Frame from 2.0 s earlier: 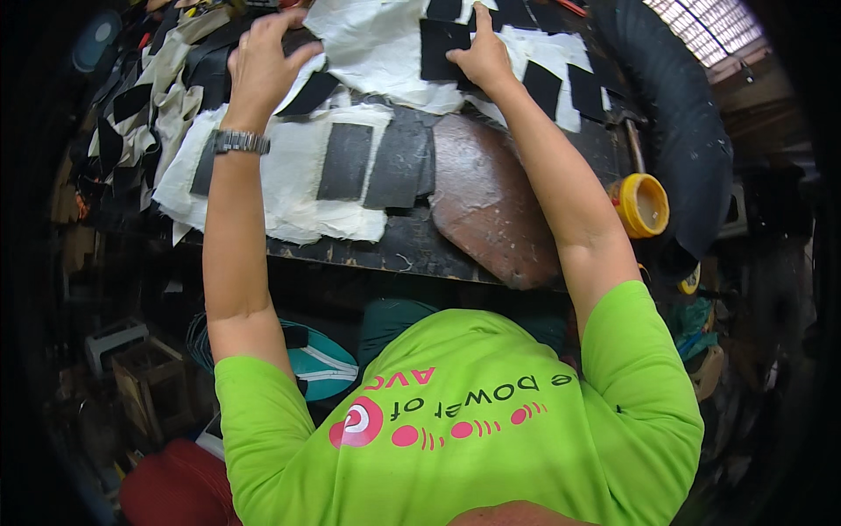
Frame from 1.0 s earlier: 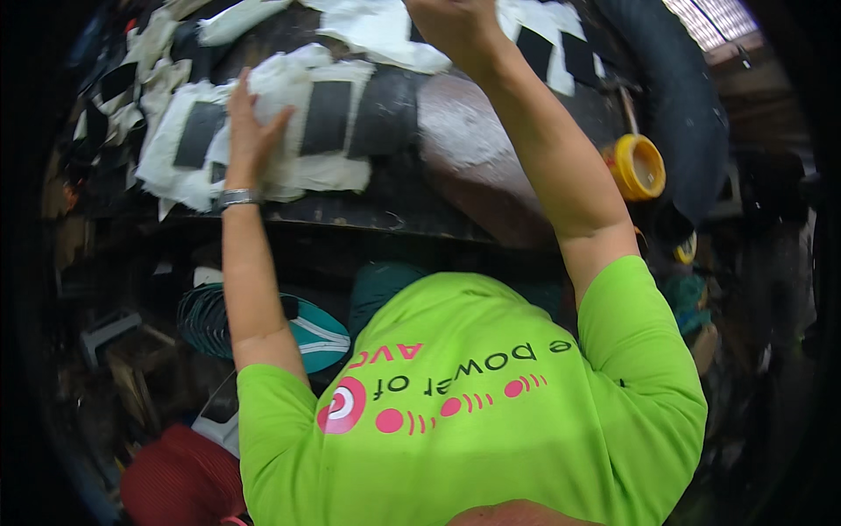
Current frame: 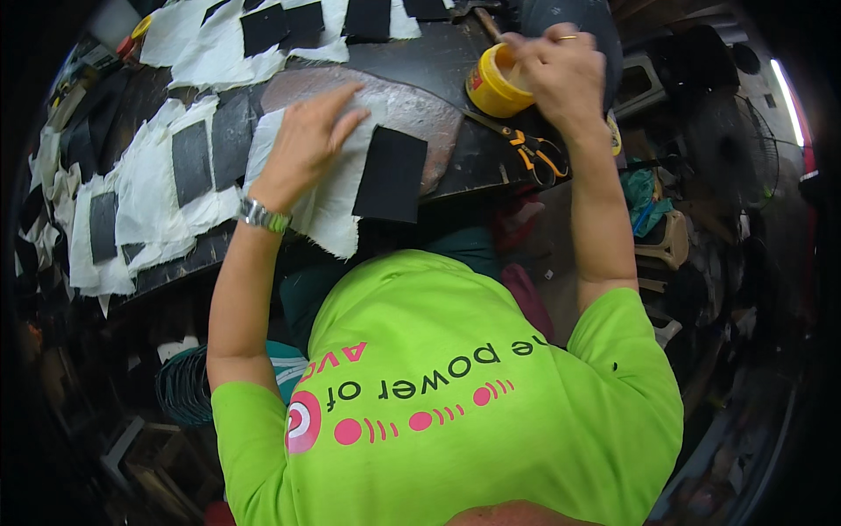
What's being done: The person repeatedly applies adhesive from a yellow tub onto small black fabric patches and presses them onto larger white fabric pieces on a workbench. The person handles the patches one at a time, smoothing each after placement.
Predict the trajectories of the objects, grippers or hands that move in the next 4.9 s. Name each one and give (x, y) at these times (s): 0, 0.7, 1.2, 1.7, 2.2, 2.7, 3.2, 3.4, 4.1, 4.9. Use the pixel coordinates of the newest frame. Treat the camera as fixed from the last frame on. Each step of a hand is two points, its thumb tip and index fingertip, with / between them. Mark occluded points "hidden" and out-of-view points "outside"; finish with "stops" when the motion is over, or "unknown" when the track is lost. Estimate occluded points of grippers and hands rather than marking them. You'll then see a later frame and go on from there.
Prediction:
white fabric piece with black patch: (342, 171) (341, 174) (342, 170) (349, 120) (347, 114) (155, 111) (192, 72) stops
white fabric piece with black patch: (160, 181) (160, 181) (160, 181) (160, 181) (160, 181) (160, 181) (160, 181) (160, 181) (154, 177) (151, 199)
left hand: (362, 126)/(358, 93) (349, 108)/(342, 95) (351, 101)/(340, 96) (339, 53)/(329, 57) (335, 50)/(328, 47) (108, 66)/(109, 53) (175, 27)/(170, 19) (173, 63)/(167, 48) (152, 178)/(149, 167) (145, 250)/(114, 240)
right hand: (507, 55)/(515, 44) (386, 132)/(371, 103) (441, 63)/(376, 87) (390, 178)/(374, 160) (398, 222)/(372, 188) (398, 150)/(393, 95) (393, 167)/(395, 109) (384, 157)/(378, 92) (242, 140)/(190, 104) (199, 131)/(166, 64)

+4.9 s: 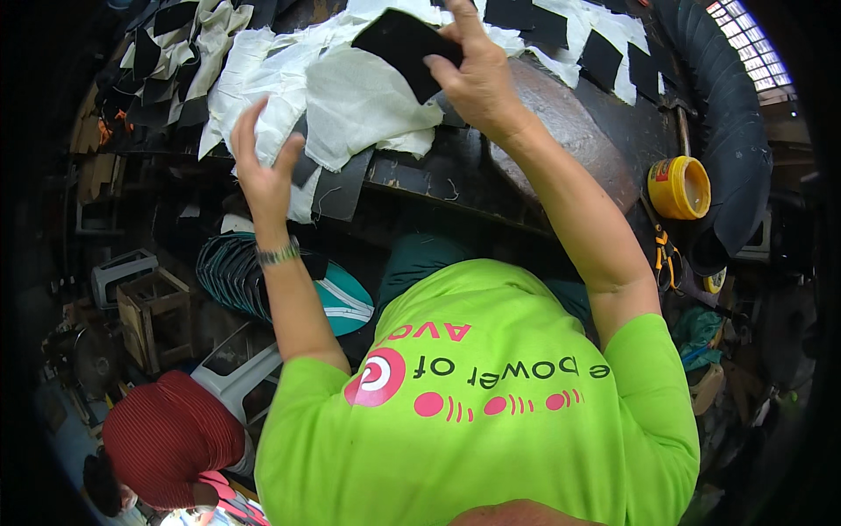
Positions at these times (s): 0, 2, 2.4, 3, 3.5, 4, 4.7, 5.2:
white fabric piece with black patch: (374, 85) (529, 56) (519, 175) (533, 189) (529, 184) (526, 187) (535, 184) (557, 138)
white fabric piece with black patch: (282, 112) (165, 40) (292, 52) stops
white fabric piece with black patch: (250, 92) (156, 59) (327, 85) (350, 88) stops
left hand: (302, 125)/(267, 94) (126, 93)/(118, 98) (337, 104)/(289, 60) (541, 187)/(558, 137) (516, 131)/(512, 111) (526, 127)/(527, 108) (539, 118)/(529, 108) (549, 68)/(537, 61)

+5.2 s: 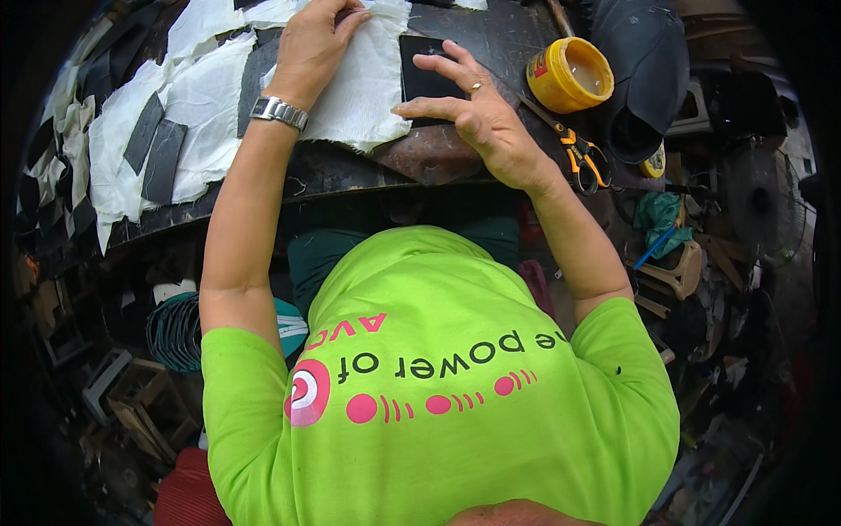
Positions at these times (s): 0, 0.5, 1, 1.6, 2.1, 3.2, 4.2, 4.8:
white fabric piece with black patch: (368, 82) (359, 76) (356, 75) (356, 87) (367, 89) (368, 90) (189, 24) (189, 24)
white fabric piece with black patch: (131, 121) (131, 121) (131, 121) (131, 121) (131, 121) (131, 121) (126, 145) (120, 142)
left hand: (365, 10)/(351, 10) (364, 140)/(397, 121) (383, 142)/(393, 123) (389, 168)/(384, 161) (348, 98)/(335, 79) (314, 35)/(305, 22) (182, 161)/(171, 154) (209, 140)/(176, 135)
right hand: (461, 127)/(403, 113) (446, 104)/(454, 34) (424, 118)/(426, 54) (408, 170)/(391, 126) (432, 184)/(412, 151) (434, 52)/outside (174, 119)/(121, 124) (130, 99)/(91, 117)

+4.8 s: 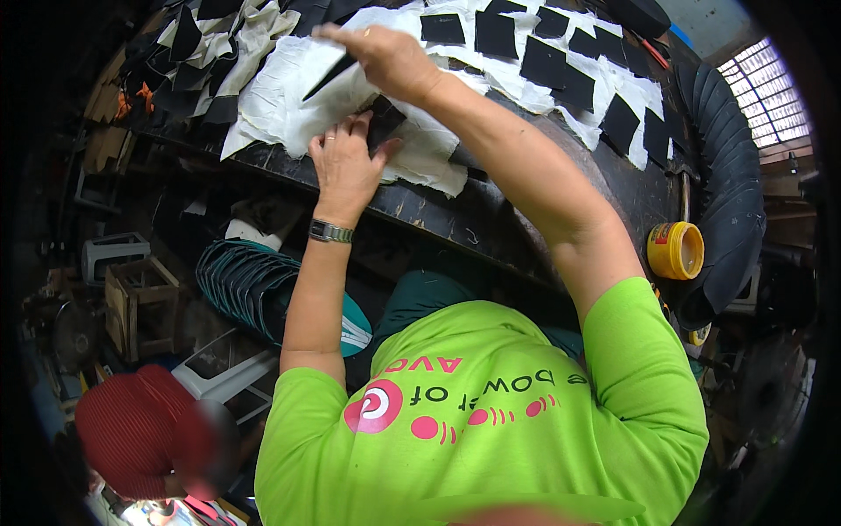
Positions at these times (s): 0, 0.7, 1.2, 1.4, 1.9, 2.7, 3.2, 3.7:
white fabric piece with black patch: (315, 79) (561, 129) (547, 214) (550, 219) (551, 221) (542, 219) (542, 218) (566, 188)
white fabric piece with black patch: (361, 112) (403, 93) stops
left hand: (395, 142)/(366, 114) (423, 139)/(412, 112) (511, 194)/(517, 174) (554, 240)/(576, 201) (565, 211)/(570, 182) (556, 190)/(564, 154) (563, 167)/(545, 146) (583, 136)/(572, 127)
right hand: (354, 51)/(313, 34) (608, 191)/(643, 170) (581, 259)/(630, 217) (609, 257)/(641, 220) (694, 237)/(702, 238) (582, 196)/(574, 170) (673, 166)/(607, 150) (634, 250)/(591, 222)

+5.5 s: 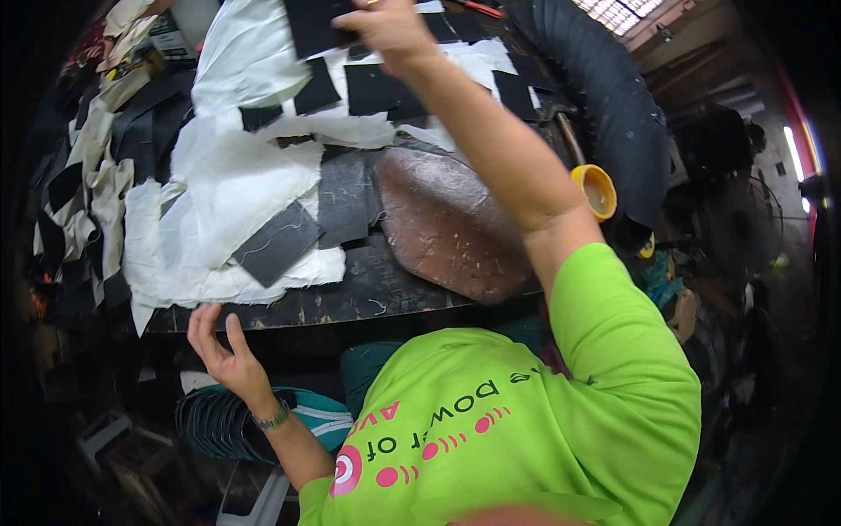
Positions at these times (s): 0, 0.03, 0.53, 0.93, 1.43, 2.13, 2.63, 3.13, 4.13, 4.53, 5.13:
white fabric piece with black patch: (269, 39) (289, 38) (490, 54) stops
white fabric piece with black patch: (247, 204) (247, 204) (247, 204) (247, 204) (247, 213) (374, 220) (426, 233) (423, 230) (418, 232) (418, 232) (431, 207)
left hand: (223, 311)/(204, 298) (231, 316)/(216, 303) (303, 304)/(297, 292) (327, 293)/(320, 282) (336, 288)/(324, 274) (350, 246)/(342, 234) (363, 263)/(325, 229) (437, 224)/(435, 192) (414, 188)/(404, 156) (412, 176)/(396, 158) (419, 138)/(406, 137)
right hand: (329, 32)/outside (365, 22)/outside (541, 45)/(550, 20) (411, 82)/(393, 21) (290, 235)/(228, 239) (461, 210)/(485, 151) (514, 238)/(528, 195) (595, 175)/(603, 167) (445, 186)/(426, 160) (504, 109)/(439, 132) (460, 266)/(445, 234)

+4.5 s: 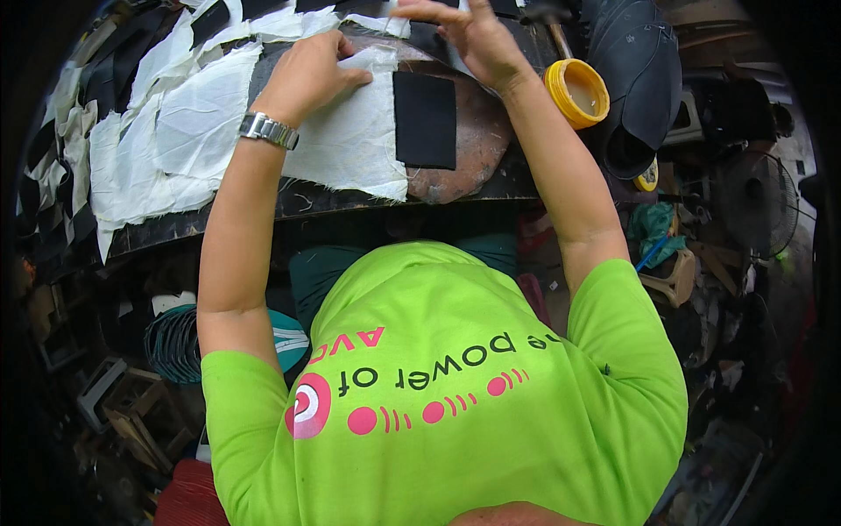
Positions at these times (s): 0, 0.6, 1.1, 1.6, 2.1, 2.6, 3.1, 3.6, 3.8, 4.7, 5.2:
white fabric piece with black patch: (365, 125) (369, 91) (370, 85) (380, 32) outside outside outside hidden hidden hidden hidden
white fabric piece with black patch: (221, 108) (221, 108) (221, 108) (221, 108) (221, 108) (221, 108) (216, 113) (169, 51) (271, 41) (383, 125) (381, 126)
left hand: (361, 68)/(347, 51) (366, 26)/(354, 27) (364, 20)/(355, 16) outside (328, 150)/(314, 119) (275, 184)/(264, 169) (296, 180)/(279, 157) (298, 140)/(270, 104) (240, 128)/(231, 106) (400, 101)/(396, 68) (390, 69)/(405, 46)
right hand: outside/(390, 19) (406, 160)/(392, 125) (434, 202)/(400, 154) (465, 38)/outside outside (308, 55)/(231, 26) (270, 94)/(220, 74) unknown

